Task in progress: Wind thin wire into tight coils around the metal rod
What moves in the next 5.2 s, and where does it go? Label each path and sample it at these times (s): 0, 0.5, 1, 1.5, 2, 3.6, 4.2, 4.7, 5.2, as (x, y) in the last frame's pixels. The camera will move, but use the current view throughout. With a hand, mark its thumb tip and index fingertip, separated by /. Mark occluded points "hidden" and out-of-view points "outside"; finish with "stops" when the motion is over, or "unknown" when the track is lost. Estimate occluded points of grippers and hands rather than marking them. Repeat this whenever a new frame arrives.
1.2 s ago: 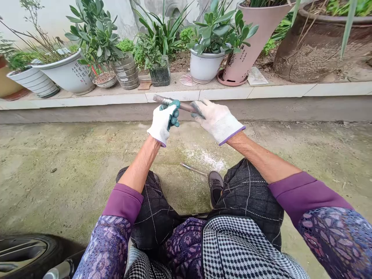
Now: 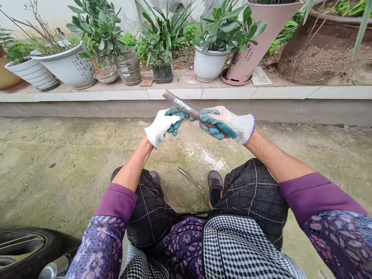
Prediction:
metal rod with wire coil: (195, 114) (198, 135) (194, 124) (194, 129) (199, 127) (200, 137) (192, 122) (192, 124) (199, 135)
short metal rod with loose wire: (189, 177) (189, 176) (189, 176) (187, 176) (186, 172) (176, 175) (175, 176) (178, 176) (178, 175)
left hand: (183, 118)/(183, 120) (183, 139)/(185, 140) (184, 132)/(188, 132) (184, 134)/(187, 136) (185, 133)/(187, 132) (179, 139)/(184, 138) (182, 134)/(187, 132) (181, 140)/(185, 140) (181, 142)/(186, 140)
right hand: (197, 116)/(195, 122) (200, 137)/(204, 138) (196, 128)/(196, 131) (200, 135)/(199, 135) (202, 131)/(203, 131) (205, 139)/(207, 141) (192, 128)/(192, 127) (193, 129)/(194, 131) (199, 139)/(201, 139)

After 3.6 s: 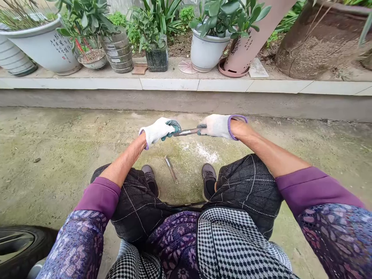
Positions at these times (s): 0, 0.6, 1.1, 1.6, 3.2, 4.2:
metal rod with wire coil: (196, 130) (188, 115) (188, 117) (195, 128) (191, 116) (194, 134)
short metal rod with loose wire: (171, 170) (170, 170) (173, 171) (173, 169) (164, 170) (160, 169)
left hand: (174, 133)/(179, 132) (178, 127)/(183, 125) (176, 134)/(181, 134) (176, 135)/(182, 134) (179, 128)/(185, 127) (175, 137)/(180, 136)
right hand: (201, 133)/(203, 134) (188, 121)/(188, 121) (189, 122)/(190, 124) (195, 133)/(197, 133) (194, 121)/(195, 124) unknown

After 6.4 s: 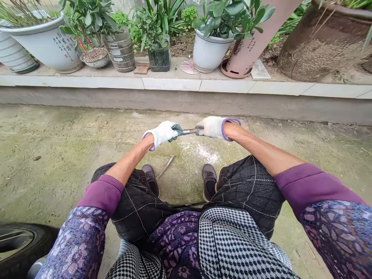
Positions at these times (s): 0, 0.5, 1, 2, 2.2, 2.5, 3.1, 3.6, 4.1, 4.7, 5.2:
metal rod with wire coil: (195, 130) (195, 112) (196, 126) (198, 137) (197, 123) (193, 112) (198, 129) (195, 126) (197, 121) (200, 115) (202, 111)
short metal rod with loose wire: (165, 167) (164, 168) (162, 165) (164, 166) (163, 165) (165, 167) (162, 164) (164, 166) (161, 163) (162, 164) (163, 153)
left hand: (177, 136)/(182, 137) (177, 128)/(185, 127) (178, 132)/(183, 133) (176, 135)/(182, 137) (181, 132)/(186, 132) (180, 125)/(185, 125) (181, 133)/(185, 134) (182, 128)/(184, 131) (180, 129)/(185, 129) (177, 133)/(185, 133) (179, 128)/(185, 126)
right hand: (199, 135)/(201, 135) (193, 116)/(193, 118) (200, 132)/(200, 131) (200, 143)/(203, 143) (200, 130)/(200, 129) (193, 118)/(193, 119) (201, 132)/(201, 132) (196, 133)/(192, 134) (200, 128)/(201, 128) unknown

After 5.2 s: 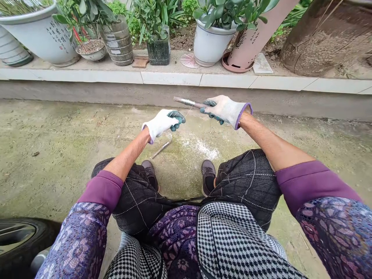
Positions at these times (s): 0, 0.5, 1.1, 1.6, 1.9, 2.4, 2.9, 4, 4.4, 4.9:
metal rod with wire coil: (201, 106) (196, 133) (196, 102) (199, 122) (198, 105) (195, 102) (199, 121) (197, 112) (196, 108) (200, 109)
short metal rod with loose wire: (161, 150) (160, 148) (160, 148) (160, 148) (160, 148) (160, 148) (155, 145) stops
left hand: (178, 124)/(184, 122) (176, 124)/(181, 123) (181, 117)/(185, 116) (179, 124)/(183, 125) (179, 114)/(183, 113) (185, 111)/(187, 111) (179, 121)/(184, 121) (183, 122)/(187, 122) (181, 111)/(183, 112) (181, 119)/(186, 118)
right hand: (201, 112)/(203, 113) (197, 140)/(200, 140) (196, 109)/(193, 110) (202, 128)/(202, 128) (200, 113)/(202, 113) (194, 109)/(195, 110) unknown

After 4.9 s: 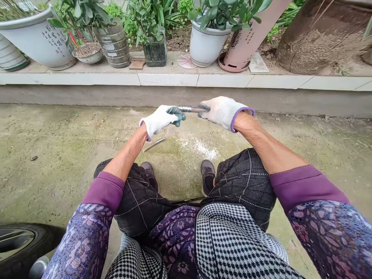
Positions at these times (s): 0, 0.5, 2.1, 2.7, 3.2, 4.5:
metal rod with wire coil: (197, 109) (191, 99) (195, 123) (194, 94) hidden (196, 125)
left hand: (178, 120)/(183, 118) (182, 113)/(185, 115) (175, 123)/(179, 124) (175, 103)/(180, 103) (185, 102)/(191, 110) (179, 129)/(183, 129)
right hand: (200, 117)/(201, 115) (188, 109)/(193, 108) (200, 129)/(201, 129) (191, 104)/(193, 106) unknown

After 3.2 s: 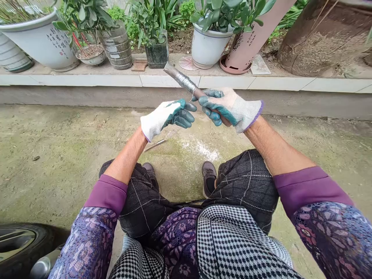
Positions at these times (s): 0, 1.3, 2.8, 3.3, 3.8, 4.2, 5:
metal rod with wire coil: hidden (198, 126) (199, 131) (200, 110) (199, 102) (199, 98) (218, 83)
left hand: (188, 103)/(194, 112) (181, 130)/(186, 131) (182, 126)/(185, 126) (184, 123)/(189, 121) (187, 118)/(191, 117) (184, 107)/(190, 116) (190, 118)/(193, 122)

